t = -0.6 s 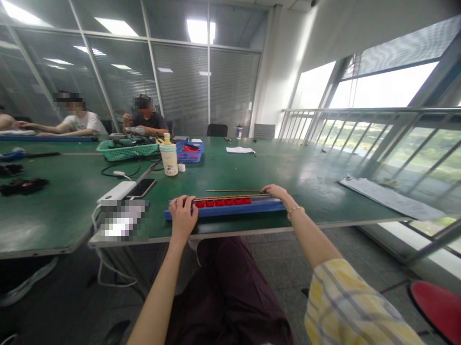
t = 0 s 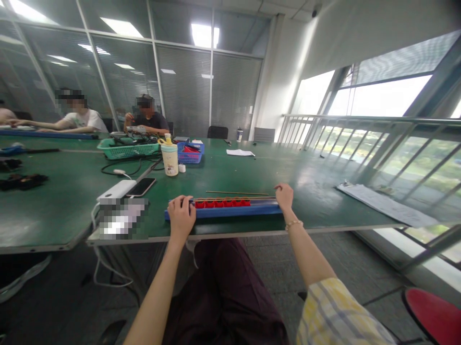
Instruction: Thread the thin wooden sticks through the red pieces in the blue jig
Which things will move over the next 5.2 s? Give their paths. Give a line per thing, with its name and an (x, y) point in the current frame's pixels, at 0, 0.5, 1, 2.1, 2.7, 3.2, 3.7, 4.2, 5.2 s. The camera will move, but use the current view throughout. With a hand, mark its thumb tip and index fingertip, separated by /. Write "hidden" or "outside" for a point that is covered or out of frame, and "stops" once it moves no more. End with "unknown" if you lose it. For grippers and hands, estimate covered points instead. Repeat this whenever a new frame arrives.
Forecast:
right hand: (281, 189)/(274, 189) (282, 197)/(276, 196) (270, 193)/(269, 195) (273, 193)/(271, 198) (275, 196)/(272, 198) (275, 193)/(270, 199) (277, 193)/(272, 198) (280, 193)/(276, 197) (288, 195)/(284, 198)

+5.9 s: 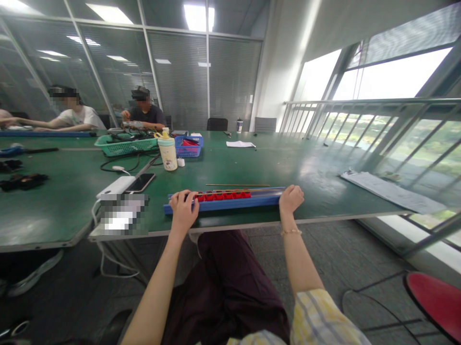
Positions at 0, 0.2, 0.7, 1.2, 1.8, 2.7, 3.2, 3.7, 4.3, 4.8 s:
thin wooden stick: (245, 190) (246, 190) (248, 189) (254, 185) (257, 185) (239, 182) (236, 185) (236, 186) (240, 189) (233, 189)
right hand: (293, 187)/(288, 189) (294, 187)/(288, 189) (294, 187)/(289, 189) (297, 188)/(291, 190) (294, 185)/(292, 188) (268, 175)/(271, 181) (268, 185)/(265, 188) (272, 183)/(267, 185) (286, 186)/(282, 183) (266, 186)/(268, 192)

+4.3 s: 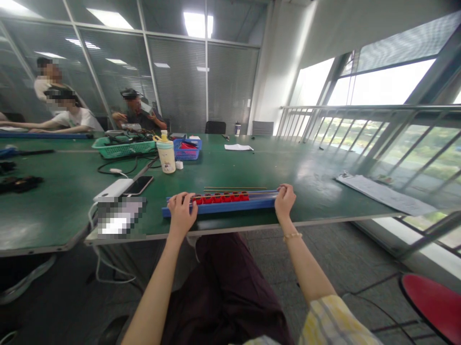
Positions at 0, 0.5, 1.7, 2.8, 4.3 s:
thin wooden stick: (238, 192) (232, 192) (239, 192) (242, 192) (251, 189)
right hand: (284, 189)/(280, 186) (264, 189)/(266, 195) (279, 191)/(276, 188) (278, 188)/(274, 193) (288, 187)/(285, 192)

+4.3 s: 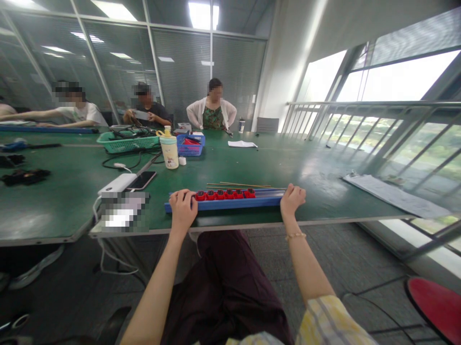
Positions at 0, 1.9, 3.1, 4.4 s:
thin wooden stick: (254, 186) (238, 185) (238, 185) (244, 172)
thin wooden stick: (238, 185) (238, 185) (238, 184) (243, 169)
right hand: (292, 186)/(289, 190) (266, 189)/(264, 186) (268, 190)/(266, 192) (275, 175)/(271, 177)

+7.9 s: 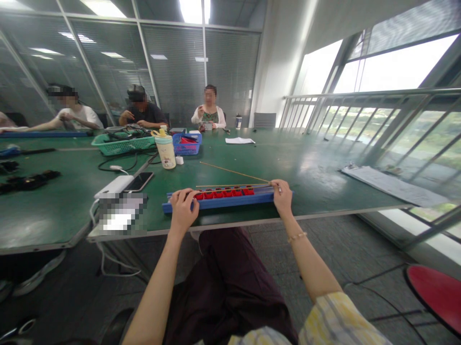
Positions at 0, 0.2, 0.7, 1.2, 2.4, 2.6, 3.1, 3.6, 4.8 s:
thin wooden stick: (235, 172) (234, 175) (235, 174) (234, 175) (237, 173) (235, 174) (231, 182) stops
left hand: (195, 200)/(199, 193) (195, 200)/(198, 192) (194, 199)/(197, 192) (194, 198)/(196, 192) (194, 198)/(198, 190) (194, 198)/(198, 190) (193, 197)/(192, 185) (193, 197)/(194, 187) (194, 197)/(195, 188)

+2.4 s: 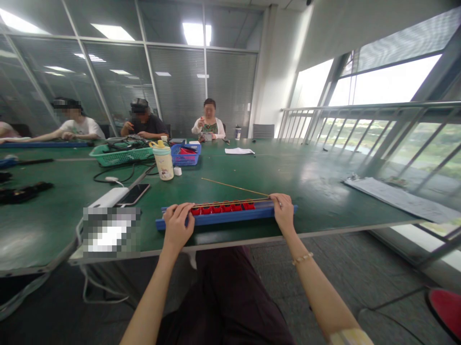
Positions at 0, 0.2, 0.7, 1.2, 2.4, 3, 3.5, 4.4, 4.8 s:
thin wooden stick: (236, 187) (235, 188) (231, 196) (231, 201) stops

